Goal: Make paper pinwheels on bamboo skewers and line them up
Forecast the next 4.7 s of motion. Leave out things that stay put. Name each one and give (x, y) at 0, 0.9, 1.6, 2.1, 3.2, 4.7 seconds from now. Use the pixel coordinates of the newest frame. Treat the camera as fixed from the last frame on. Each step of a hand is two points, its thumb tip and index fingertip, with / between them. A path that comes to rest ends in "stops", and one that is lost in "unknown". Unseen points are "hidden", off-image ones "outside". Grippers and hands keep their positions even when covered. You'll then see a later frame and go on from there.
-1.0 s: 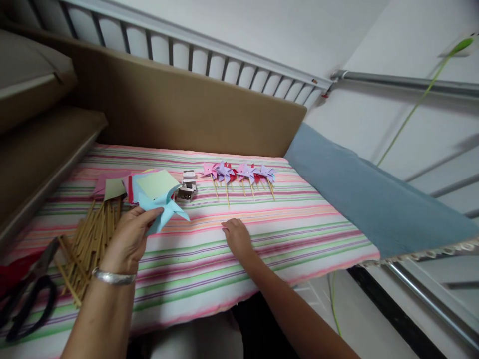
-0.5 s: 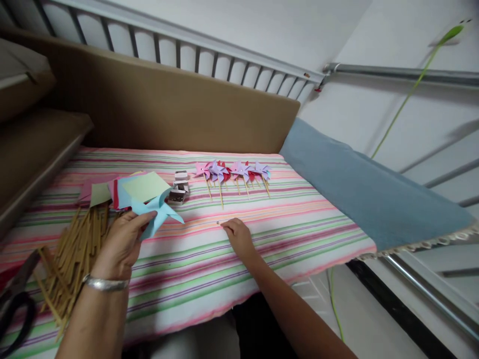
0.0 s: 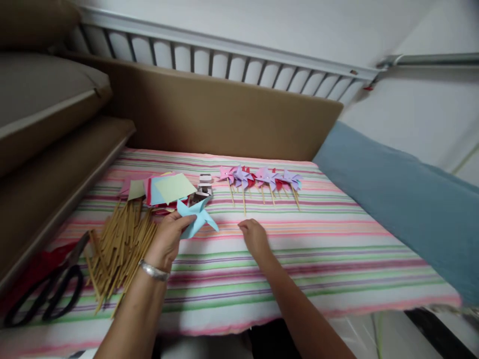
light blue paper pinwheel: (197, 216) (212, 216) (210, 216) (211, 216) (213, 219) (209, 226)
small metal pin: (239, 225) (214, 218) (213, 218) (214, 218) (215, 218) hidden
left hand: (200, 214)/(196, 215) (217, 214)/(216, 212) (214, 214)/(213, 211) (214, 215)/(214, 210) (216, 217)/(216, 214) (207, 223)/(208, 223)
right hand: (242, 225)/(237, 227) (217, 218)/(214, 218) (216, 217)/(214, 219) stops

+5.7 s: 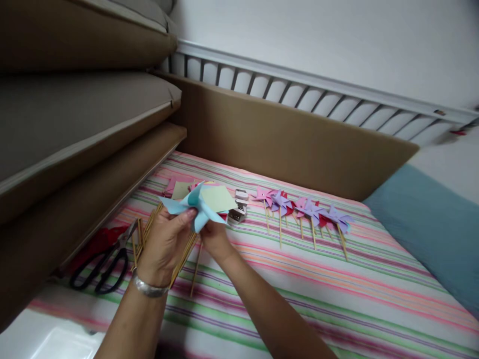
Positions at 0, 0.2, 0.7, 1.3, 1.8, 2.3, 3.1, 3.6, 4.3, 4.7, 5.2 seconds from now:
light blue paper pinwheel: (195, 207) (219, 229) (276, 258) (274, 255) (272, 255) (272, 254) (273, 257) (275, 256) (274, 256) (272, 255) (263, 250)
bamboo skewer: hidden (250, 229) (269, 239) (270, 239) (269, 240) (269, 240) (269, 241) (270, 241) (268, 241) (266, 241) (261, 238)
left hand: (199, 210)/(194, 205) (222, 227)/(218, 221) (272, 248)/(276, 248) (267, 244)/(273, 244) (266, 244)/(271, 243) (267, 244)/(269, 244) (268, 245)/(270, 246) (268, 243)/(270, 245) (269, 246)/(271, 247) (264, 245)/(269, 247) (258, 243)/(255, 241)
right hand: (200, 215)/(198, 212) (252, 223)/(252, 212) (274, 242)/(268, 241) (273, 243)/(268, 242) (272, 242)/(266, 242) (272, 242)/(265, 241) (272, 241)/(267, 244) (272, 242)/(268, 244) (270, 243)/(268, 244) (268, 247)/(270, 246) (268, 248)/(267, 240)

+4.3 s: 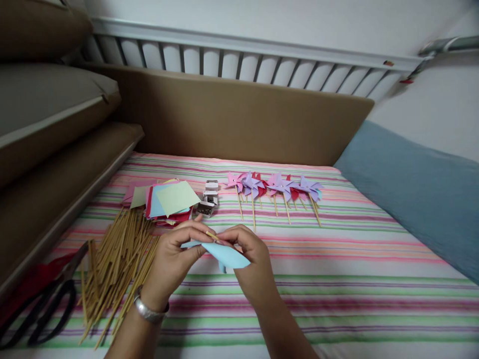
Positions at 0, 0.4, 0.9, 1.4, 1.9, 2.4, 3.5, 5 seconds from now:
light blue paper pinwheel: (219, 253) (218, 253) (209, 249) (209, 247) (208, 246) (214, 242) hidden (266, 184)
bamboo skewer: (213, 237) (212, 239) (208, 235) (207, 235) (205, 235) (206, 231) hidden (267, 200)
left hand: (214, 244)/(214, 245) (210, 243)/(213, 245) (206, 241)/(204, 240) (208, 243)/(204, 241) (208, 241)/(205, 242) (207, 237)/(203, 239) (179, 217)/(170, 200) (64, 224)/(59, 218)

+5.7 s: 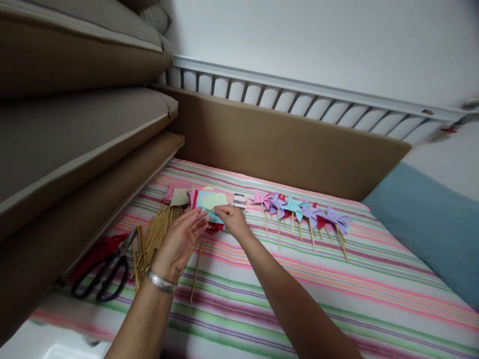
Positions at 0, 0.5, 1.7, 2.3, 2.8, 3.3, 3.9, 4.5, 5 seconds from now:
pale green paper square: (215, 200) (235, 227) (248, 226) (266, 222) (249, 231) (245, 232) (251, 241) (259, 260) outside
left hand: (199, 214)/(202, 210) (229, 225)/(230, 216) (244, 226)/(238, 216) (249, 229)/(248, 230) (238, 232)/(241, 226) (240, 232)/(239, 229) (254, 247)/(251, 241) (255, 274)/(256, 261) outside
right hand: (217, 209)/(211, 210) (247, 250)/(237, 243) (255, 250)/(250, 244) (276, 239)/(274, 238) (255, 251)/(247, 247) (252, 251)/(246, 251) (251, 250)/(251, 251) (251, 270)/(256, 238) outside/(303, 349)

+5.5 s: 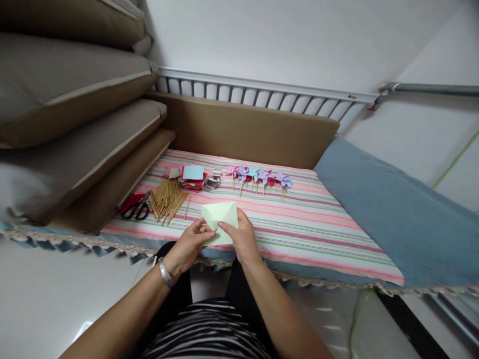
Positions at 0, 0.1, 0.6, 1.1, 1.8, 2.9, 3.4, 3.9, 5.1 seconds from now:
pale green paper square: (220, 221) (217, 223) (208, 228) (206, 228) (212, 231) (222, 244) (228, 230) (218, 225) (217, 231)
left hand: (217, 232)/(217, 218) (216, 231)/(217, 222) (209, 228)/(211, 224) (209, 229)/(208, 229) (215, 232)/(212, 233) (220, 248)/(222, 247) (222, 228)/(220, 215) (219, 224)/(219, 221) (222, 232)/(221, 230)
right hand: (220, 222)/(224, 209) (218, 224)/(222, 210) (221, 224)/(222, 211) (226, 246)/(218, 244) (227, 247)/(219, 247) (223, 241)/(222, 213) (227, 227)/(229, 209) (228, 223)/(231, 209) (223, 233)/(222, 233)

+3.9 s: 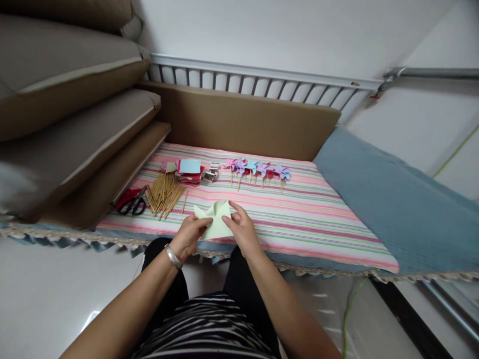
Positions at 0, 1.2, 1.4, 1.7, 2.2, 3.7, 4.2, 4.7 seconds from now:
pale green paper square: (215, 219) (214, 225) (215, 225) (216, 227) (222, 237) (208, 218) (212, 222) (214, 223)
left hand: (216, 219)/(215, 215) (219, 226)/(217, 224) (219, 227)/(218, 225) (216, 228)/(217, 228) (223, 235)/(222, 229) unknown
right hand: (225, 217)/(228, 202) (220, 227)/(219, 227) (220, 226)/(219, 226) (225, 223)/(228, 205) (225, 234)/(215, 220) (225, 230)/(219, 229) (218, 224)/(219, 227) (222, 223)/(220, 225)

